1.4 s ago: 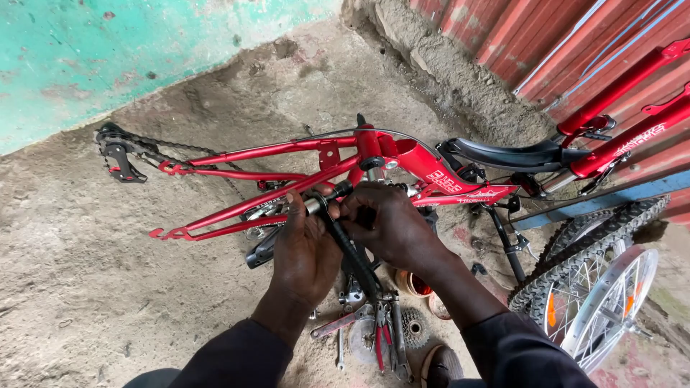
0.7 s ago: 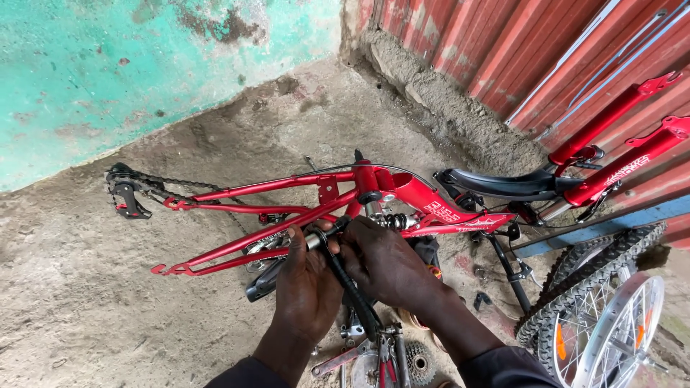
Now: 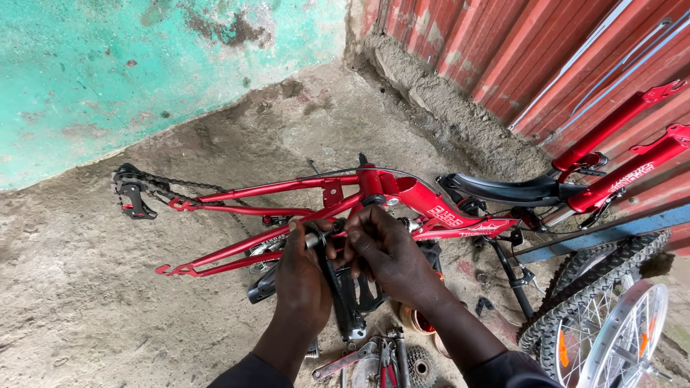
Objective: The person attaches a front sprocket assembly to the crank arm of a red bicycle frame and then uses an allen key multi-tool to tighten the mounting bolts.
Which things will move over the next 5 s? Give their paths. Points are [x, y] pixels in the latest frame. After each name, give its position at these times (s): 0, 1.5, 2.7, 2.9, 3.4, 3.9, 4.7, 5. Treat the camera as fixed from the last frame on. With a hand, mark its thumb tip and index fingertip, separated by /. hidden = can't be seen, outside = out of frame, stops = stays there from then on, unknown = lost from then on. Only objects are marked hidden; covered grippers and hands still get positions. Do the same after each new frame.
black-handled socket wrench: [331, 280] [357, 267] [359, 273] [366, 267] [329, 211] [360, 218] [317, 212] [316, 209]
left hand: [292, 221]/[332, 227] [372, 219]/[366, 219] [381, 279]/[373, 265] [385, 276]/[379, 263] [370, 197]/[358, 194] [377, 216]/[374, 208] [288, 181]/[294, 183] [289, 175]/[300, 177]
right hand: [349, 231]/[349, 234] [374, 221]/[369, 230] [378, 302]/[374, 281] [385, 294]/[384, 281] [457, 211]/[450, 215] [424, 220]/[420, 228] [455, 191]/[428, 213] [473, 238]/[479, 202]

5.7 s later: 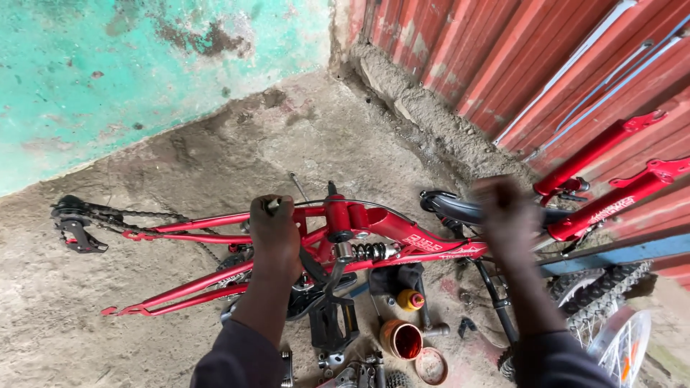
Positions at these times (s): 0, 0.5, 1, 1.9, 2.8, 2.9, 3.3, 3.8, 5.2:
red bicycle frame: [377, 228] [379, 225] [385, 251] [384, 261] [376, 266] [366, 255] [328, 258] [335, 248] [375, 266]
black-handled socket wrench: [300, 250] [294, 234] [291, 284] [280, 294] [269, 296] [257, 282] [195, 296] [209, 316] [291, 357]
left hand: [283, 198]/[281, 201] [272, 193]/[262, 200] [273, 230]/[273, 243] [260, 234]/[260, 248] [253, 232]/[251, 244] [238, 223]/[233, 236] [171, 231]/[173, 239] [189, 253]/[180, 267] [276, 326]/[264, 328]
right hand: [489, 188]/[486, 189] [431, 219]/[412, 242] [431, 235]/[426, 255] [435, 245]/[435, 264] [431, 252]/[440, 264] [427, 250]/[435, 261] [402, 231]/[408, 245] [397, 203]/[405, 219] [417, 232]/[419, 239]

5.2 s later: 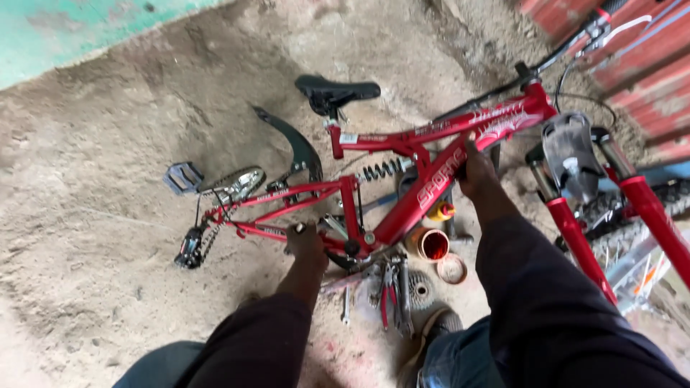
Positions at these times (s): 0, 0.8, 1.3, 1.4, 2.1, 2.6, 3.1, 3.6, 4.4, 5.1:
red bicycle frame: [410, 172] [414, 175] [421, 172] [421, 172] [421, 172] [429, 187] [427, 166] [432, 161] stops
black-handled socket wrench: [326, 250] [329, 268] [334, 330] [345, 339] [346, 324] [318, 319] [315, 253] [314, 233] [303, 301] [383, 286]
left hand: [312, 222]/[299, 224] [305, 231]/[308, 229] [357, 263]/[349, 258] [376, 269]/[374, 263] [369, 261]/[368, 269] [307, 234]/[312, 257] [291, 213]/[290, 222] [294, 185]/[297, 195] [303, 264]/[309, 256] [367, 229]/[406, 248]
right hand: [464, 135]/[462, 145] [426, 192]/[455, 200] [401, 291]/[389, 282] [403, 276]/[394, 266] [409, 245]/[398, 239] [410, 222]/[410, 225] [542, 225]/[596, 202] [534, 216]/[561, 215] [448, 181]/[435, 182] [371, 273]/[383, 269]

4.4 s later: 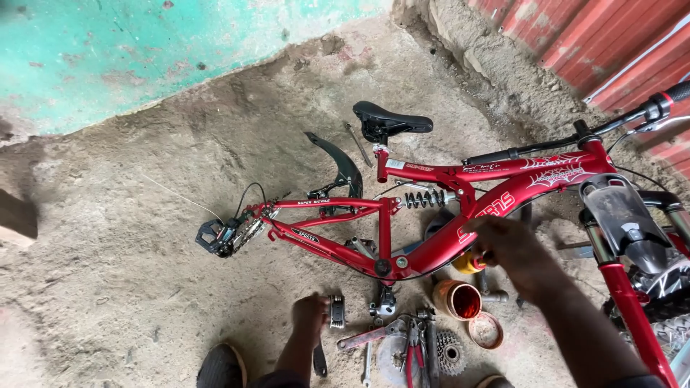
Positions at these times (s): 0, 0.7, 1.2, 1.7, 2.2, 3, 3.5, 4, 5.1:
black-handled socket wrench: [319, 354] [407, 343] [432, 349] [427, 359] hidden hidden hidden hidden hidden
silver sprocket with crank arm and pedal: [248, 232] [248, 232] [248, 232] [248, 232] [248, 232] [242, 232] [240, 231] [247, 210] [259, 150]
left hand: [322, 313]/[328, 304] [391, 279]/[433, 303] [343, 320]/[343, 317] [334, 320]/[340, 319] [274, 290]/[291, 292] [212, 246]/[235, 239] [207, 245]/[230, 251] [265, 168]/[271, 165] [257, 153]/[252, 156]
right hand: [477, 232]/[463, 233] [394, 328]/[408, 324] [413, 329]/[428, 318] [412, 350]/[422, 334] [395, 344]/[404, 333] [380, 288]/[380, 294] [409, 270]/[392, 286] [434, 236]/[431, 240] [304, 261]/[309, 253]

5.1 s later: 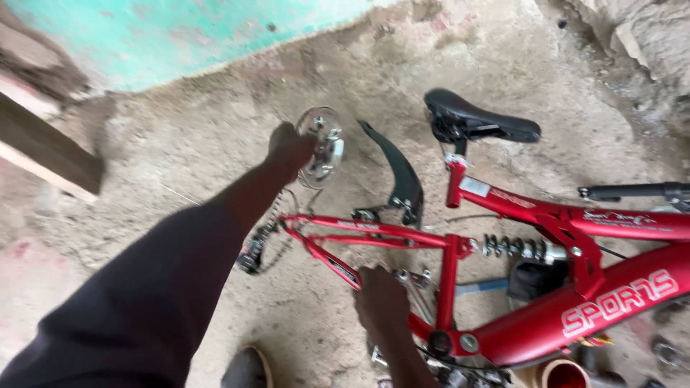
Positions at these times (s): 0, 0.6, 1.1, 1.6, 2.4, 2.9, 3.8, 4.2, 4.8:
silver sprocket with crank arm and pedal: [319, 148] [363, 293] [413, 381] [562, 343] [458, 378] [463, 362] [456, 356] [447, 355] [445, 352]
left hand: [316, 148]/[310, 151] [355, 313]/[349, 313] outside outside [390, 371]/[417, 366] [426, 357]/[422, 371] [407, 319]/[415, 330] [394, 324]/[415, 340] [404, 316]/[402, 334]
right hand: [354, 293]/[361, 283] [409, 275]/[395, 275] [435, 322]/[446, 300] [644, 354]/[632, 340] [493, 359]/[482, 327] [499, 359]/[486, 352] outside/[474, 383] outside outside

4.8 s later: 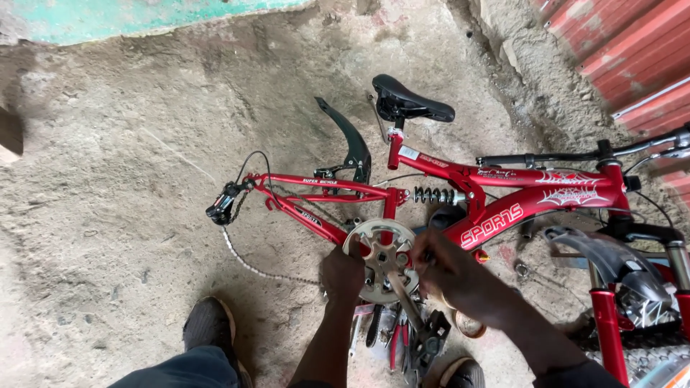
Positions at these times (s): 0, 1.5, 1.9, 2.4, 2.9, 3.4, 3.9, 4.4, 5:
silver sprocket with crank arm and pedal: [383, 260] [384, 256] [370, 272] stops
small dark crank bolt: [423, 259] [387, 251] [372, 268] stops
left hand: [353, 235]/[350, 254] [357, 233]/[353, 248] [359, 263]/[351, 258] [365, 273]/[358, 264] [368, 271]/[359, 266] [367, 268]/[356, 267] [365, 270]/[355, 268] [365, 268]/[355, 267] [348, 258]/[350, 266]
right hand: [413, 268]/[409, 267] [394, 262]/[392, 251] [380, 272]/[378, 267] [372, 276]/[368, 272] [374, 271]/[370, 268] [372, 268]/[370, 261] [377, 272]/[371, 267] [369, 275]/[366, 268] [372, 275]/[376, 265]

